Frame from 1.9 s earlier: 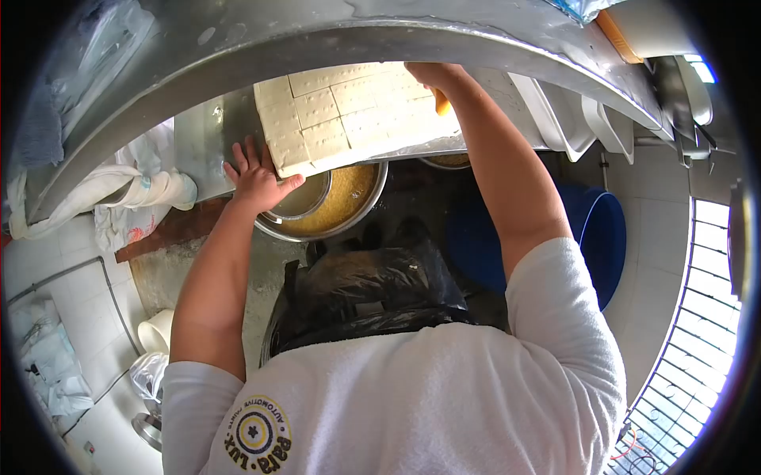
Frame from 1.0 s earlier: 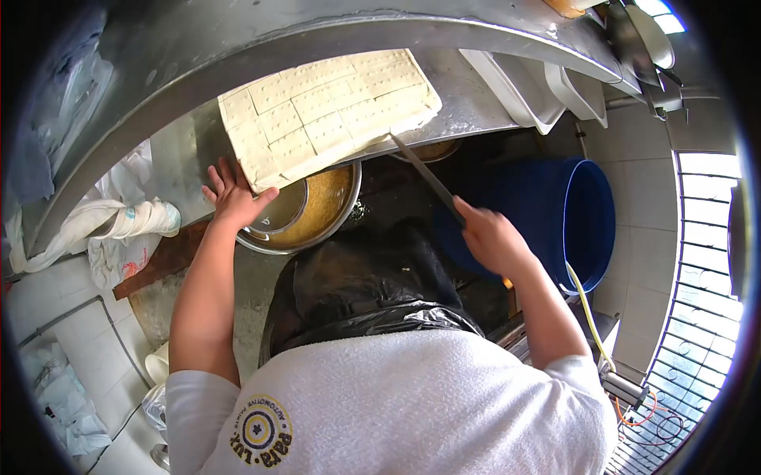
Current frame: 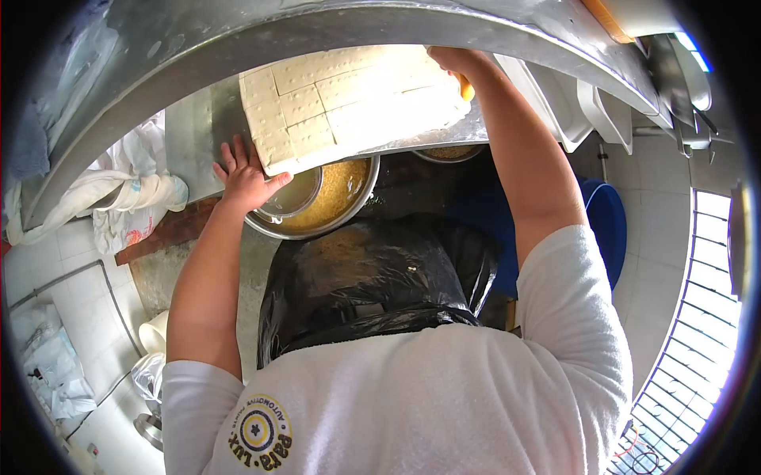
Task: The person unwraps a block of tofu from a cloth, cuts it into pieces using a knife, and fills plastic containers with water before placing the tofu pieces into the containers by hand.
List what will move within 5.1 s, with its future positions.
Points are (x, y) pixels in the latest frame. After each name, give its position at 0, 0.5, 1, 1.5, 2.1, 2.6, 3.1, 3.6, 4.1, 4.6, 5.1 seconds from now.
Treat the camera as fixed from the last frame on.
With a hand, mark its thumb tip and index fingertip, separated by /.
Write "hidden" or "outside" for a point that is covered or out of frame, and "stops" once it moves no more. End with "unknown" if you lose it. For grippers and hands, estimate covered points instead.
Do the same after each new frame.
long knife with orange handle: (459, 80) (457, 71) (489, 128) (514, 276) hidden hidden hidden hidden hidden (478, 416) hidden
white rectangular plastic container: (547, 101) (547, 101) (547, 101) (547, 101) (547, 101) (547, 101) (563, 100) (510, 98) (486, 102) (486, 102) (484, 82)
right hand: (433, 42)/(437, 50) (451, 59)/(436, 39) (489, 128)/(468, 101) (518, 300)/(520, 268) (447, 400)/(459, 401) (524, 302)/(526, 301) (552, 124)/(555, 123) (473, 119)/(479, 119) (427, 168)/(450, 138) (565, 398)/(569, 403) (490, 465)/(487, 473)

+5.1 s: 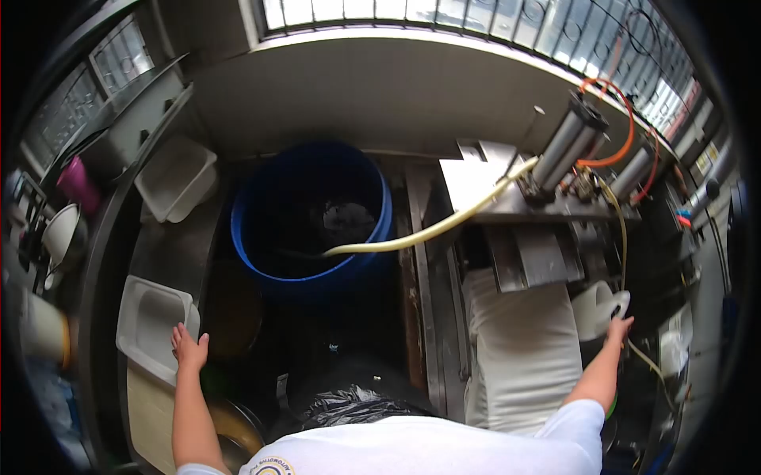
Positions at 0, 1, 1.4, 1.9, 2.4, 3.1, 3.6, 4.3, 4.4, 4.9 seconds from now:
white rectangular plastic container: (156, 328) (186, 329) (192, 335) (182, 335) (181, 330) (177, 333) (178, 332) (165, 327) stops
white cut-off plastic jug: (598, 309) (295, 214) (333, 231) (294, 222) (226, 207) (156, 255) (249, 185) (260, 193) (262, 194) (270, 200)
left hand: (202, 335)/(176, 321) (212, 340)/(184, 326) (208, 337)/(183, 325) (204, 325)/(178, 324) (209, 335)/(186, 329) (210, 345)/(185, 338) (198, 350)/(192, 356) (202, 355)/(201, 366) (203, 355)/(203, 366) (200, 342)/(203, 353)
right hand: (618, 315)/(630, 316) (298, 212)/(294, 205) (321, 240)/(326, 229) (303, 226)/(306, 221) (210, 192)/(202, 179) (151, 313)/(151, 310) (229, 212)/(230, 203) (306, 232)/(310, 228) (299, 232)/(304, 227) (243, 186)/(249, 182)

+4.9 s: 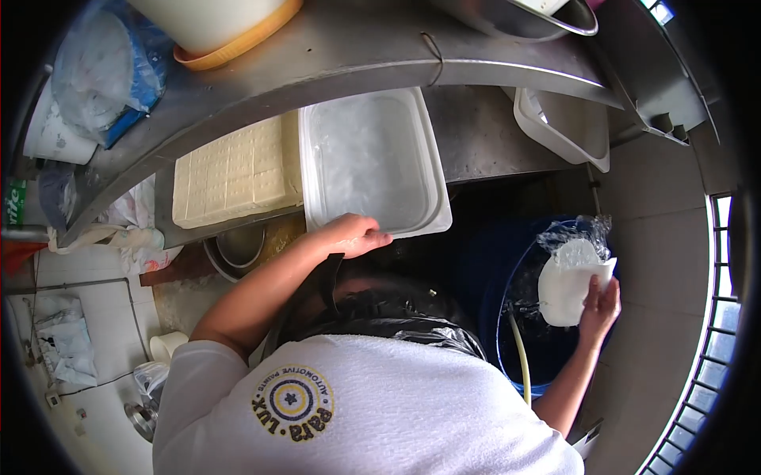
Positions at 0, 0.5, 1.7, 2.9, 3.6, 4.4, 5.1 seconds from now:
white rectangular plastic container: (372, 164) (365, 164) (370, 188) stops
white cut-off plastic jug: (573, 283) (497, 256) (539, 309) stops
cut tofu piece: hidden hidden (200, 210) (179, 207) (330, 202) (312, 204) (312, 204)
cut tofu piece: hidden hidden hidden hidden (202, 197) (189, 215) (334, 157)
left hand: (388, 244)/(370, 237) (405, 195)/(403, 180) (173, 202)/(173, 211) (166, 203)/(174, 193) (208, 195)/(199, 197) (183, 211)/(190, 205) (216, 193)/(209, 199)
right hand: (596, 278)/(597, 276) (432, 215)/(445, 180) (360, 211)/(367, 194) (241, 196)/(249, 176) (327, 197)/(336, 189) (308, 172)/(318, 152) (330, 151)/(339, 136)

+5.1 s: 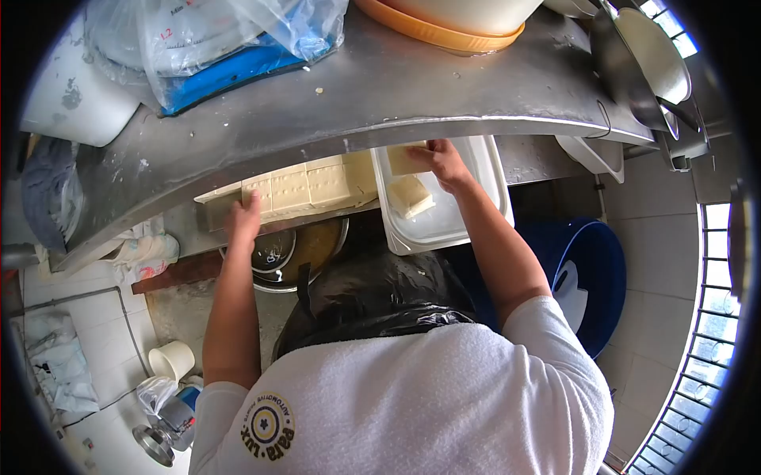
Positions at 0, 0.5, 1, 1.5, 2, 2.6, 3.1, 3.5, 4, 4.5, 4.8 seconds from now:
cut tofu piece: (408, 159) (397, 169) (399, 174) stops
cut tofu piece: (257, 196) (260, 198) (258, 205) hidden hidden hidden (396, 157) (396, 157) (396, 157) (396, 157) hidden
cut tofu piece: (290, 190) (290, 190) (290, 190) (290, 191) (298, 190) (374, 167) (432, 162) (429, 160) (431, 158) (431, 158) hidden
cut tofu piece: (327, 183) (327, 183) (327, 183) (327, 183) (327, 183) (329, 178) (331, 175) (332, 182) (334, 182) (458, 181) (448, 180)
left hand: (256, 192)/(240, 198) (266, 185)/(265, 191) (249, 202)/(256, 194) (291, 189)/(266, 193) (305, 181)/(297, 185) (333, 162)/(339, 156) (348, 175)/(326, 182) (345, 175)/(333, 177) (321, 170)/(330, 168) (257, 168)/(255, 164) (200, 164)/(197, 166)
right hand: (407, 152)/(410, 137) (400, 170)/(404, 166) (360, 169)/(370, 148) (409, 122)/(405, 115) (398, 147)/(400, 140) (378, 148)/(377, 140) (437, 163)/(450, 155) (429, 152)/(442, 144) (373, 172)/(385, 151) (464, 172)/(469, 158) (449, 179)/(463, 169)

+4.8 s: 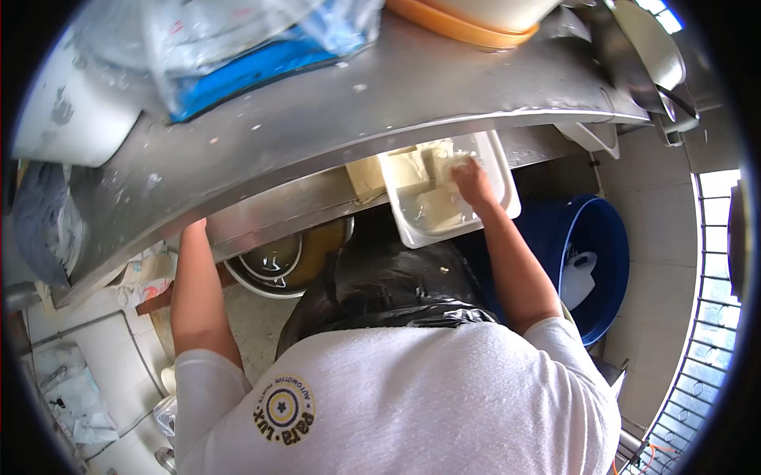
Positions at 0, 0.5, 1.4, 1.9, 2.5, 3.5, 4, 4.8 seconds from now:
left hand: (198, 176)/(194, 178) (187, 183)/(188, 185) (205, 189)/(221, 179) (216, 170)/(212, 167) (207, 181)/(208, 180) (322, 155)/(332, 154) (305, 210)/(310, 217) (240, 158)/(235, 158)
right hand: (453, 168)/(465, 157) (440, 169)/(451, 157) (330, 164)/(327, 143) (438, 93)/(433, 83) (416, 98)/(420, 89) (395, 124)/(375, 126) (448, 90)/(445, 84) (443, 111)/(443, 104)

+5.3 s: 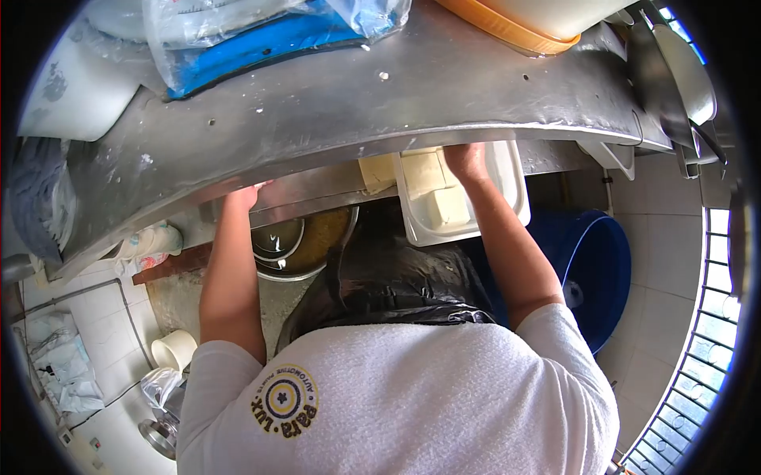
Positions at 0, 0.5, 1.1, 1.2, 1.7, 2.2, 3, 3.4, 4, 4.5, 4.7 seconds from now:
cut tofu piece: hidden hidden hidden hidden hidden hidden (310, 157) (300, 169) (449, 171) (455, 175) (445, 177)
left hand: (250, 155)/(259, 151) (307, 154)/(316, 143) (329, 205)/(331, 203) (328, 207)/(330, 205) (328, 217)/(329, 217) (310, 131)/(313, 129) (310, 133)/(306, 135) (287, 155)/(298, 153) (429, 143)/(432, 152) (433, 159)/(443, 156) (423, 165)/(429, 159)
right hand: (447, 125)/(446, 119) (339, 161)/(339, 139) (498, 110)/(491, 107) (495, 99)/(491, 98) (479, 117)/(484, 119) (399, 162)/(397, 154) (444, 200)/(451, 182) (403, 171)/(408, 154) (467, 156)/(447, 151) (476, 162)/(450, 157) (465, 162)/(439, 158)

